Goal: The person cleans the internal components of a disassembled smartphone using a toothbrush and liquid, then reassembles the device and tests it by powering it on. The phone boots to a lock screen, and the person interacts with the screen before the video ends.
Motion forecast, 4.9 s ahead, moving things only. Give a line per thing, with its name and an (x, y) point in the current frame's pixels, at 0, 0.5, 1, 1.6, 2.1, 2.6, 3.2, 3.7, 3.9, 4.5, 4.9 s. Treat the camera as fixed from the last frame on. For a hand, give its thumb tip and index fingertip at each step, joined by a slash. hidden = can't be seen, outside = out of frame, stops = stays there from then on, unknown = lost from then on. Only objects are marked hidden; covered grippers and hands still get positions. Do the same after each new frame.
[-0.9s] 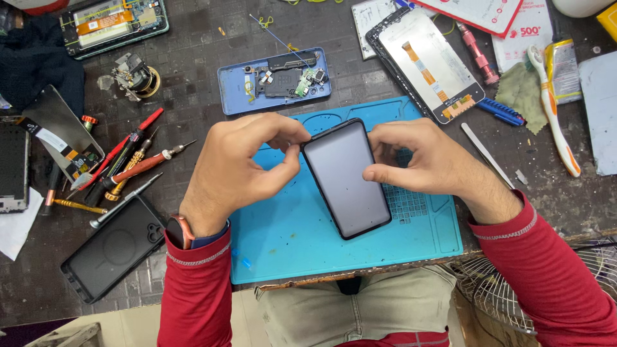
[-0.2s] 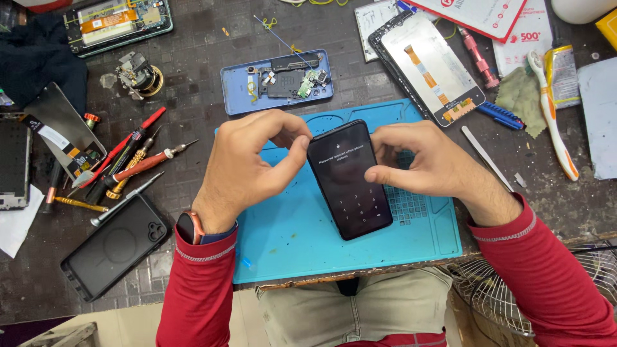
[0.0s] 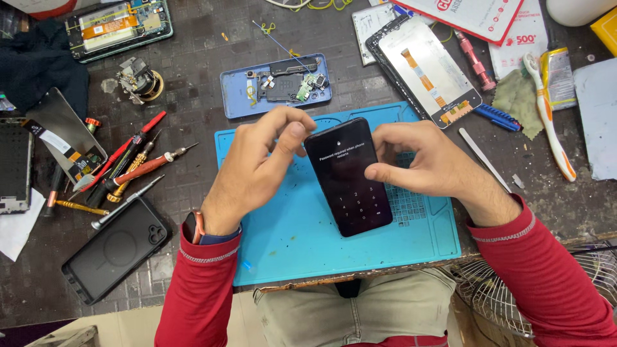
black Oppo smartphone: (348, 177) (355, 156) (353, 156) (346, 154) (347, 155) (348, 157) (353, 159) (351, 161) (351, 161) (351, 157) (346, 148)
left hand: (299, 128)/(309, 134) (315, 134)/(329, 158) (319, 132)/(324, 158) (312, 128)/(313, 159) (313, 129)/(313, 160) (313, 129)/(303, 159) (316, 129)/(310, 161) (336, 144)/(343, 134) (336, 143)/(344, 131) (336, 139)/(345, 128) (328, 135)/(341, 123)
right hand: (369, 175)/(374, 162) (375, 149)/(374, 138) (372, 174)/(371, 134) (373, 176)/(365, 110) (383, 166)/(364, 116) (386, 154)/(370, 131) (384, 158)/(374, 133) (386, 164)/(375, 143) (386, 160)/(374, 148) (384, 158)/(378, 145) (387, 164)/(375, 144)

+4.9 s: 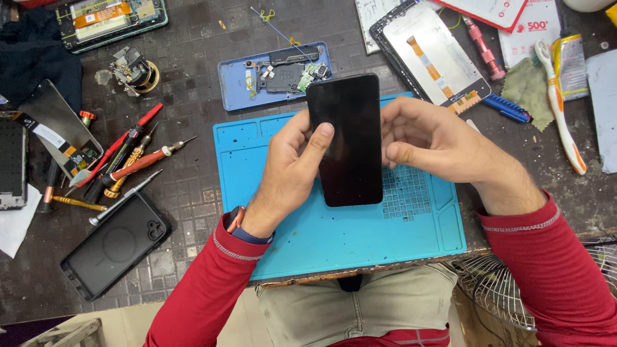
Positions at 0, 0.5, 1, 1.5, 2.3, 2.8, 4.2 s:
black Oppo smartphone: (346, 141) (345, 139) (331, 151) (333, 154) (333, 161) (336, 165) (336, 166)
left hand: (329, 128)/(341, 116) (317, 125)/(337, 112) (278, 113)/(349, 116) (280, 116)/(356, 124) (280, 119)/(364, 125) (291, 121)/(371, 137) (294, 120)/(369, 134)
right hand: (388, 156)/(375, 136) (376, 170)/(377, 156) (366, 181)/(363, 166) (371, 177)/(366, 165) (396, 129)/(387, 125) (395, 127)/(388, 123) (388, 126)/(382, 123)

